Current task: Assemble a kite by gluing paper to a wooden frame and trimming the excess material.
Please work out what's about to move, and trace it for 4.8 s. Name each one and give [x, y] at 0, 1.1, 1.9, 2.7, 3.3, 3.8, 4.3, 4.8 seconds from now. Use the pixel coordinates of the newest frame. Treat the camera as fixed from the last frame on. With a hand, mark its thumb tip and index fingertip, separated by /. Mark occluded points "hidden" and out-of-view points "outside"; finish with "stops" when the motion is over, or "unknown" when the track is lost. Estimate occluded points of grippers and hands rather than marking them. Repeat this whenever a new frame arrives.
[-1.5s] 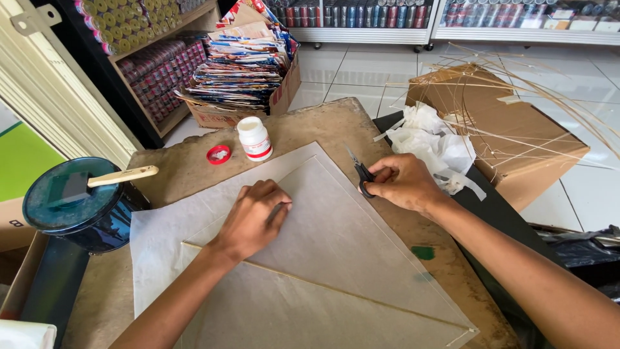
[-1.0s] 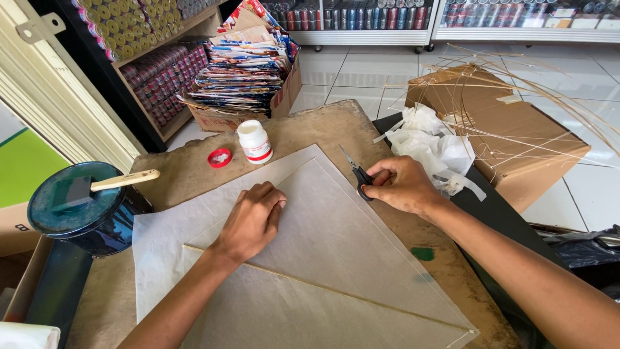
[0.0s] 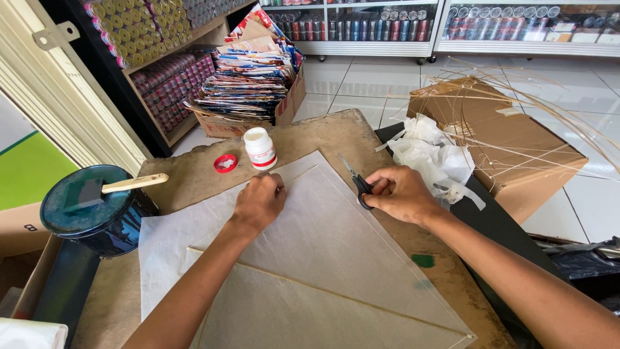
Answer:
black-handled scissors: [357, 181] [353, 184] [362, 177] [354, 170] [349, 166] [350, 168] [350, 174] [355, 188]
white paper kite with wooden frame: [288, 271] [285, 276] [281, 272] [274, 283] [262, 291] stops
left hand: [283, 194]/[281, 193] [273, 194]/[273, 191] [273, 193]/[278, 191] [302, 202]/[305, 197] [316, 207]/[321, 174] [316, 188]/[316, 170] [286, 191]/[289, 182] [297, 186]/[303, 177]
right hand: [366, 203]/[366, 183] [364, 205]/[361, 185] [369, 197]/[369, 178] [367, 183]/[360, 166] [358, 183]/[354, 165] [360, 183]/[355, 166] [361, 190]/[354, 173] [365, 204]/[356, 188]

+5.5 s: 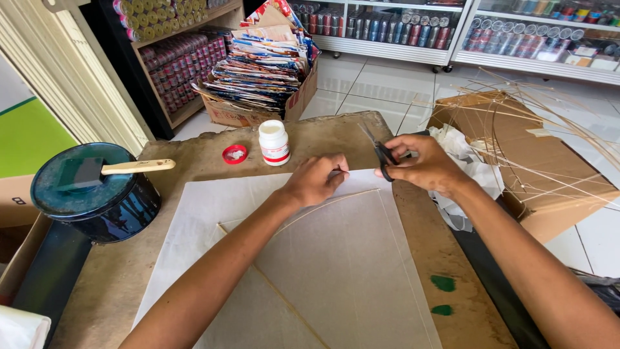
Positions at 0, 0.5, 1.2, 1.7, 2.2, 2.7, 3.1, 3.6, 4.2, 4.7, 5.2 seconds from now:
black-handled scissors: [381, 152] [377, 160] [381, 159] [386, 162] [386, 162] [387, 169] [387, 165] stops
left hand: [345, 177]/[348, 172] [345, 178]/[343, 174] [349, 179]/[348, 173] [361, 179]/[357, 175] [359, 180]/[360, 172] [358, 188]/[361, 174] [359, 188]/[362, 173] [359, 188]/[362, 171] [364, 187]/[367, 169] [368, 187]/[366, 167] [366, 196]/[366, 183]
right hand: [380, 175]/[383, 148] [383, 181]/[381, 151] [386, 179]/[383, 153] [392, 181]/[386, 157] [391, 183]/[388, 161] [395, 190]/[389, 169] [393, 183]/[388, 165] stops

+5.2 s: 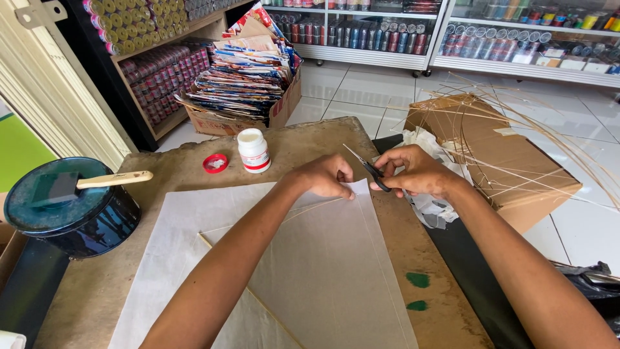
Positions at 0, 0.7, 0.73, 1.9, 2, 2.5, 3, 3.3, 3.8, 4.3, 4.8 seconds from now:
black-handled scissors: [369, 168] [372, 165] [372, 165] [373, 163] [376, 164] [374, 159] [374, 157] [374, 158] [373, 158] [363, 174] [365, 208]
white paper kite with wooden frame: [271, 291] [274, 289] [274, 289] [273, 289] [274, 289] [276, 290] [270, 284] [261, 281] [263, 280] [266, 279] [275, 284]
left hand: [352, 200]/[353, 188] [348, 185]/[354, 174] [349, 184]/[355, 173] [344, 179]/[348, 172] [346, 180]/[348, 172] [350, 183]/[354, 172] [327, 168]/[332, 158] [311, 166]/[315, 156] [308, 177]/[313, 168] [271, 196]/[269, 194] [263, 201]/[265, 201]
right hand: [377, 188]/[372, 170] [371, 186]/[371, 171] [371, 186]/[371, 171] [374, 182]/[376, 166] [373, 178]/[377, 167] [371, 177]/[372, 165] [372, 175]/[372, 164] [372, 177]/[373, 166] [373, 177]/[373, 165] [366, 193]/[364, 178] [377, 228]/[367, 208]

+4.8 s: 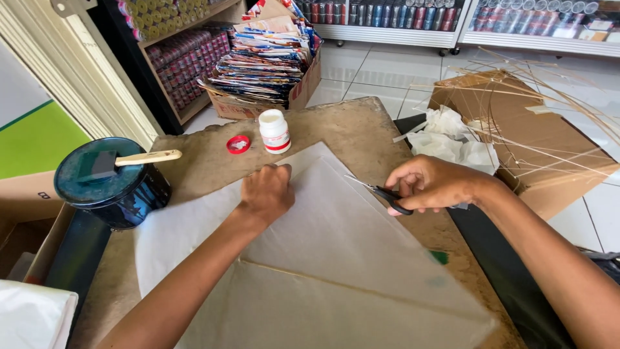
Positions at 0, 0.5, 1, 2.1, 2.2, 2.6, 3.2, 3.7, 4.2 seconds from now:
black-handled scissors: [383, 193] [393, 194] [383, 184] [369, 177] [368, 173] [362, 178] [319, 171] [363, 167] [373, 173]
white paper kite with wooden frame: [291, 267] [278, 271] [280, 271] [286, 267] [286, 268] [288, 267] [285, 275] [276, 289] [259, 277]
left hand: [279, 185]/[281, 185] [270, 189]/[267, 181] [281, 184]/[282, 179] [331, 179]/[332, 180] [319, 181]/[323, 179] [283, 172]/[285, 169] [264, 183]/[269, 175] [232, 201]/[236, 195] [343, 200]/[350, 195]
right hand: [395, 214]/[385, 194] [402, 214]/[395, 198] [393, 205]/[385, 187] [376, 197]/[372, 175] [377, 196]/[373, 173] [369, 199]/[366, 175] [325, 189]/[325, 170] [376, 183]/[369, 163] [385, 192]/[376, 176]

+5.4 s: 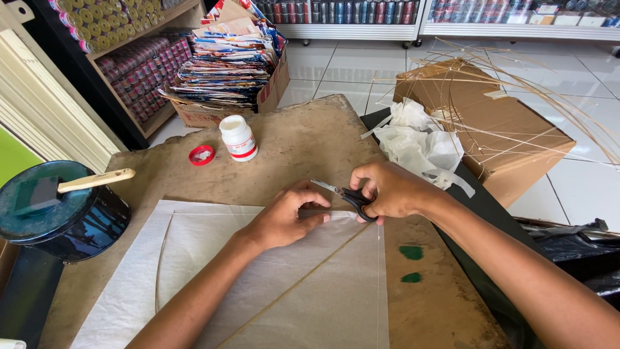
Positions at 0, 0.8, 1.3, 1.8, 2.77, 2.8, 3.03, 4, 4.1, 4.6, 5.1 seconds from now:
black-handled scissors: [349, 197] [349, 186] [359, 187] [357, 189] [353, 185] [351, 185] [343, 178] [347, 174] [346, 176] [347, 176] [358, 160]
white paper kite with wooden frame: [244, 305] [237, 310] [237, 310] [239, 312] [239, 328] [239, 331] [248, 341] [244, 316] [245, 316] [261, 305] [261, 305]
left hand: [325, 216]/[329, 207] [323, 212]/[327, 210] [316, 210]/[319, 207] [304, 215]/[309, 212] [230, 227]/[233, 221] [227, 228]/[231, 223] [220, 233]/[222, 227] [287, 214]/[285, 201] [295, 215]/[293, 194] [343, 207]/[344, 184] [351, 224]/[344, 187]
right hand: [360, 224]/[353, 201] [352, 212]/[345, 190] [364, 210]/[358, 190] [359, 211]/[354, 192] [360, 207]/[352, 187] [359, 207]/[351, 186] [352, 200]/[342, 181] [348, 195]/[348, 173] [347, 199]/[345, 176] [354, 196]/[349, 175] [368, 180]/[364, 159]

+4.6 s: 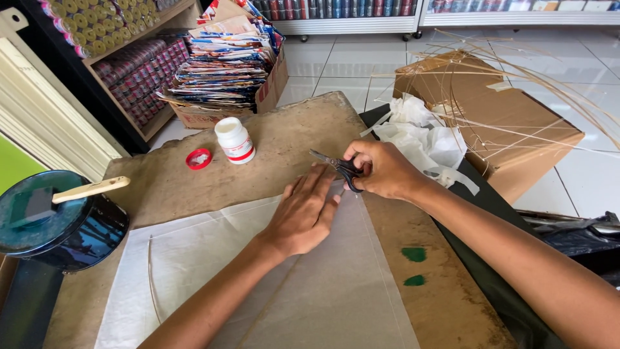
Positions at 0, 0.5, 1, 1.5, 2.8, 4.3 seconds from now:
black-handled scissors: [341, 168] [351, 151] [348, 159] [350, 159] [352, 157] [361, 151]
left hand: [337, 197]/[337, 175] [345, 214]/[338, 179] [339, 206]/[335, 176] [338, 213]/[332, 180] [266, 196]/[274, 190] [334, 187]/[339, 183]
right hand: [349, 187]/[343, 166] [361, 171]/[357, 149] [355, 182]/[352, 157] [357, 181]/[353, 157] [359, 180]/[355, 157] [370, 171]/[362, 149]

